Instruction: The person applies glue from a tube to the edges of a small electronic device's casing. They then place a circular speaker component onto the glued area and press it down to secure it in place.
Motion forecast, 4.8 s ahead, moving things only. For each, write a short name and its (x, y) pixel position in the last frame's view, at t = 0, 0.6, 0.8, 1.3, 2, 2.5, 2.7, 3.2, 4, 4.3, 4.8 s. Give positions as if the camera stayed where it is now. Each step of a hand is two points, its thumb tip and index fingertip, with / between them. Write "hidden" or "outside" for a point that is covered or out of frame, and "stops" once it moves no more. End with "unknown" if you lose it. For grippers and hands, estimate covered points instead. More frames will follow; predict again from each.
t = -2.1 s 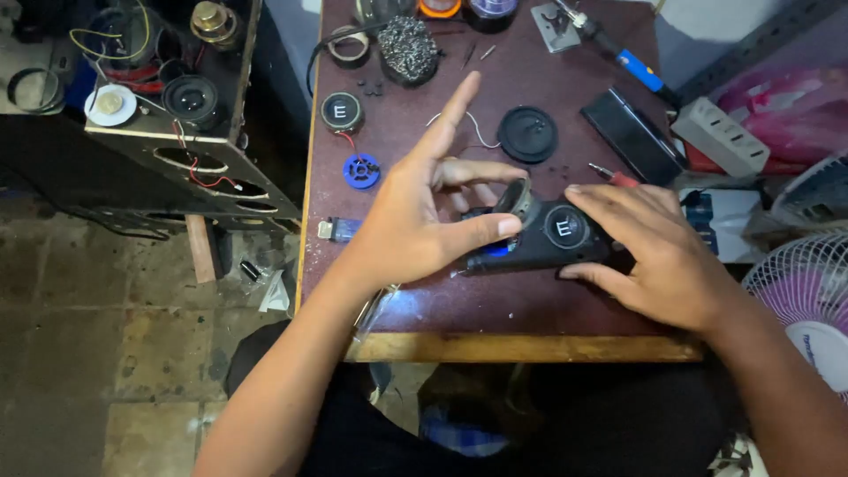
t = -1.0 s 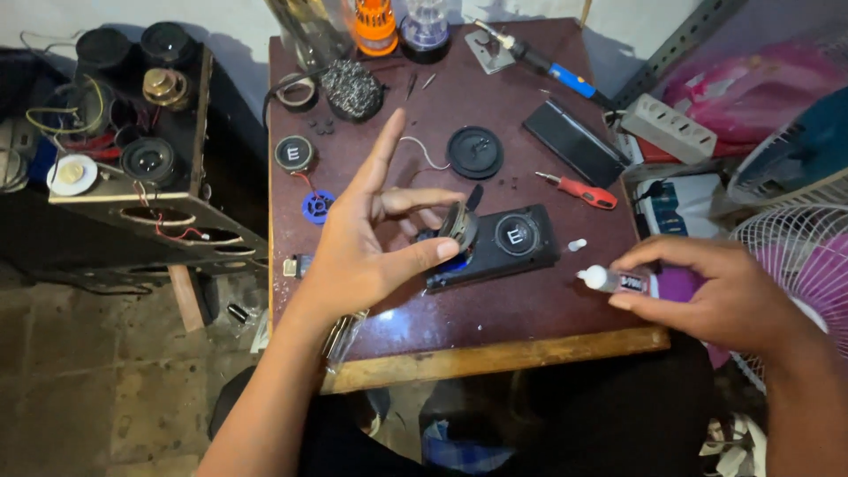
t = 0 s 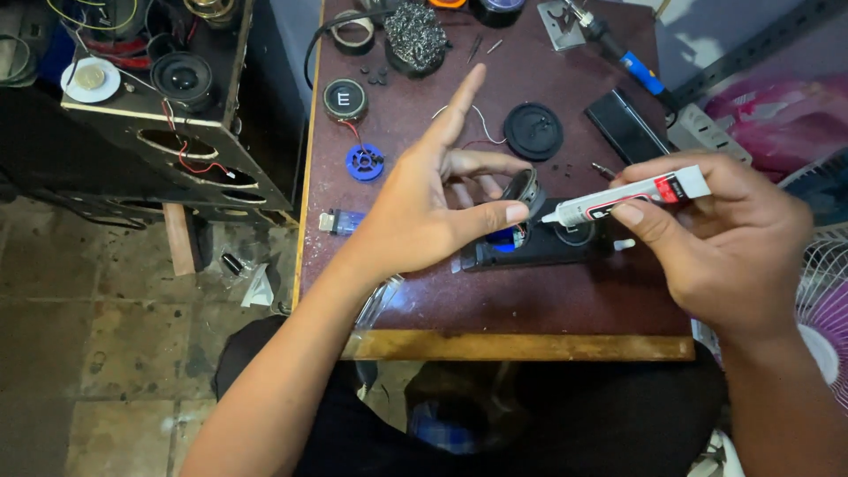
B-7000 glue tube: (629, 199) (593, 206) (585, 209) (571, 212) (567, 215) (570, 212) (569, 216) (605, 211) (649, 188) (592, 182) (582, 186)
right hand: (612, 203)/(633, 173) (572, 210)/(584, 191) (565, 211)/(574, 195) (554, 217)/(558, 199) (554, 220)/(555, 202) (557, 215)/(560, 198) (554, 222)/(558, 202) (584, 221)/(593, 197) (647, 180)/(639, 164) (585, 177)/(579, 166) (576, 180)/(578, 174)

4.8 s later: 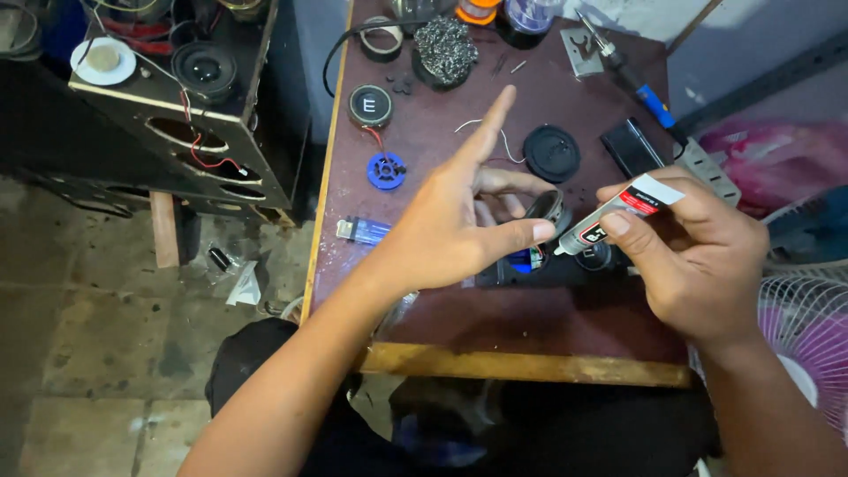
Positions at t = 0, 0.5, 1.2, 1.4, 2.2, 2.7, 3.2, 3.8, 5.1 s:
B-7000 glue tube: (613, 216) (618, 232) (691, 271) (690, 282) (700, 298) (785, 274) (742, 264) (691, 243) (747, 266)
right hand: (608, 210)/(609, 204) (588, 217)/(590, 207) (581, 229)/(587, 215) (579, 232)/(586, 218) (575, 242)/(586, 221) (680, 230)/(690, 217) (683, 246)/(698, 229) (648, 227)/(653, 218) (711, 268)/(701, 245)

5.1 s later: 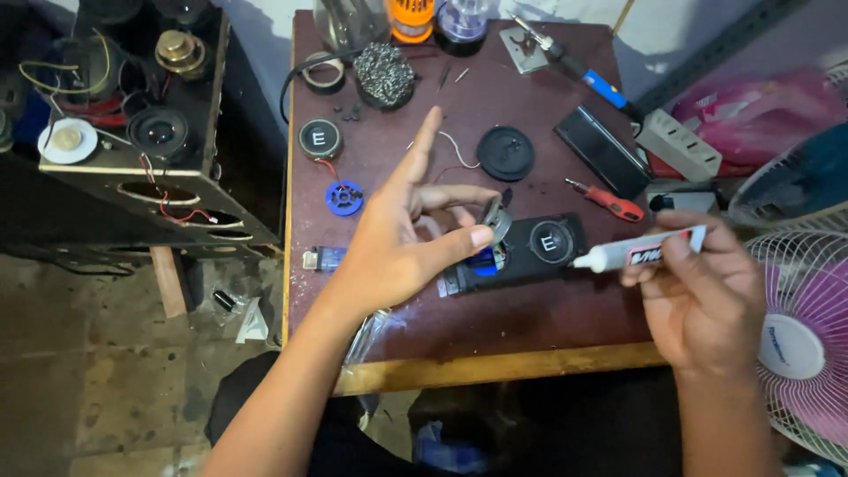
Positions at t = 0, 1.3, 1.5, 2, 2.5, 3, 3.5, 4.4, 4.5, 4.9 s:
B-7000 glue tube: (643, 249) (617, 311) (592, 314) stops
round metal-rimmed speaker driver: (496, 221) (502, 223) (505, 222) (507, 234) (514, 245) (514, 246) (509, 233) (499, 222) stops
black rectangular speaker casing: (517, 254) (517, 254) (517, 254) (527, 260) (529, 270) (529, 267) (526, 264) (523, 260) stops
left hand: (490, 234)/(432, 108) (494, 234)/(436, 108) (495, 236)/(437, 107) (497, 250)/(448, 115) (504, 261)/(464, 120) (504, 260)/(461, 119) (497, 248)/(451, 113) (489, 231)/(437, 110) stops
right hand: (671, 242)/(660, 220) (625, 309)/(638, 290) (617, 299)/(642, 265) (544, 296)/(544, 220) (546, 295)/(556, 228) (545, 295)/(553, 226) (543, 295)/(559, 226) (542, 292)/(543, 217) (543, 297)/(541, 221) (544, 295)/(535, 216)

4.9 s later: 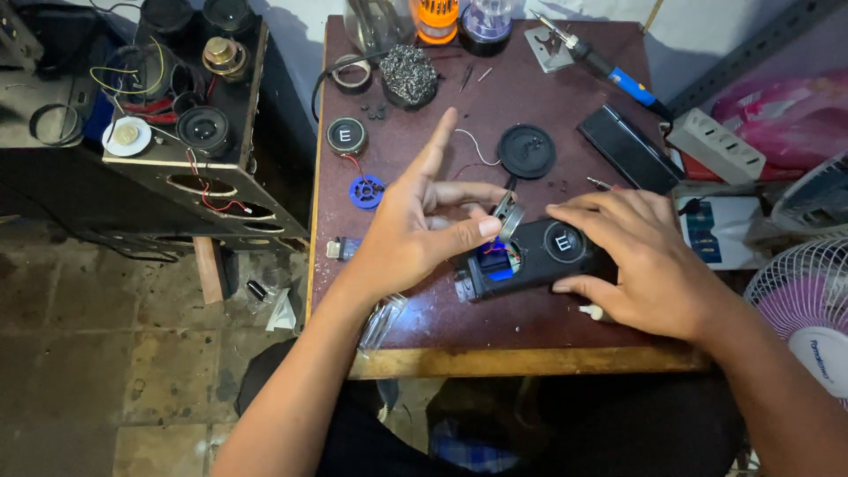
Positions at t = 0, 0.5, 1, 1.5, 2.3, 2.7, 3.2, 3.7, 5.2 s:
B-7000 glue tube: (596, 313) (631, 315) (634, 317) (641, 298) (616, 266) (583, 272) (559, 274) (548, 278) (556, 297)
right hand: (556, 291)/(548, 213) (631, 330)/(634, 288) (629, 336)/(626, 302) (633, 317)/(642, 277) (599, 267)/(615, 236) (579, 270)/(588, 241) (554, 272)/(560, 245) (546, 275)/(553, 250) (564, 307)/(577, 285)

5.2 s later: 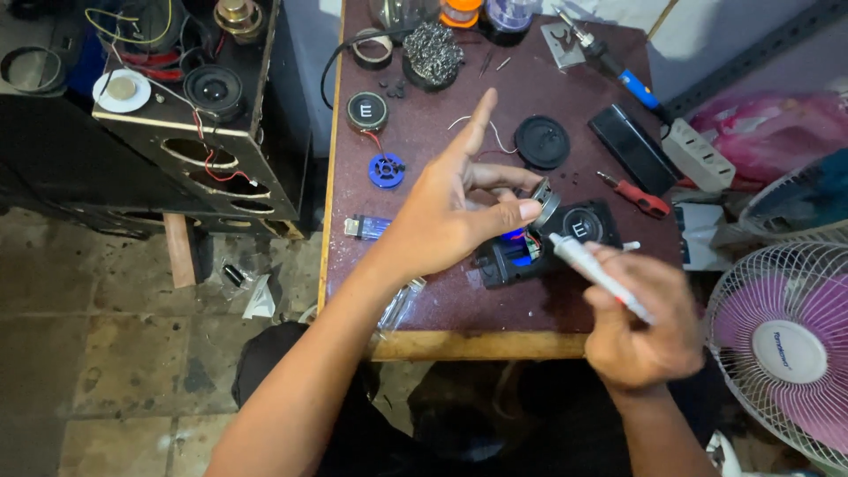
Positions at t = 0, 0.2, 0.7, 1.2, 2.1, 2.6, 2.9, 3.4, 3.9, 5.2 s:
B-7000 glue tube: (600, 276) (588, 281) (577, 271) (576, 269) (630, 267) (643, 245) (640, 202) (637, 190) (646, 213) (632, 274)
round metal-rimmed speaker driver: (543, 203) (544, 205) (545, 205) (544, 205) (545, 207) (551, 207) (548, 205) (544, 207) (552, 195) (573, 214)
left hand: (536, 211)/(489, 91) (537, 210)/(491, 93) (536, 212)/(490, 92) (536, 212)/(493, 93) (538, 216)/(494, 93) (542, 215)/(498, 94) (542, 210)/(494, 92) (538, 216)/(489, 91) (546, 203)/(491, 95) (582, 237)/(512, 83)
right hand: (596, 288)/(610, 267) (579, 285)/(594, 273) (568, 281)/(582, 261) (569, 274)/(581, 260) (636, 277)/(648, 264) (651, 243)/(653, 227) (653, 193)/(633, 182) (649, 181)/(631, 168) (671, 210)/(651, 199) (665, 279)/(639, 265)

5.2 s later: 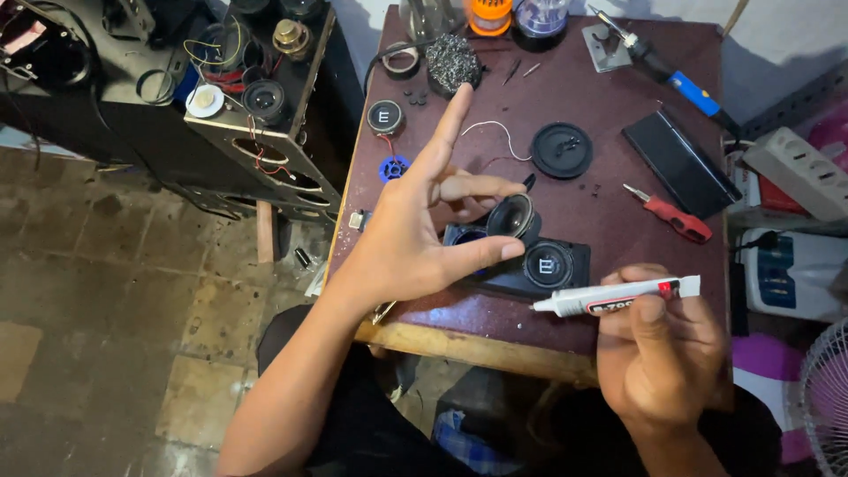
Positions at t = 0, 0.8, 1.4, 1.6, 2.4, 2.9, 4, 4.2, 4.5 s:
B-7000 glue tube: (619, 297) (501, 292) (490, 284) (488, 280) (495, 274) (506, 267) (518, 235) stops
round metal-rimmed speaker driver: (514, 221) (522, 188) (513, 179) (516, 181) (515, 179) (517, 179) (507, 178) stops
left hand: (520, 246)/(460, 90) (513, 208)/(472, 74) (500, 190)/(464, 79) (499, 193)/(468, 85) (501, 192)/(465, 82) (500, 190)/(466, 79) (492, 187)/(454, 80) stops
right hand: (650, 306)/(634, 289) (497, 307)/(515, 296) (485, 298)/(499, 289) (485, 297)/(499, 288) (501, 287)/(512, 273) (509, 275)/(521, 256) (524, 229)/(526, 231) stops

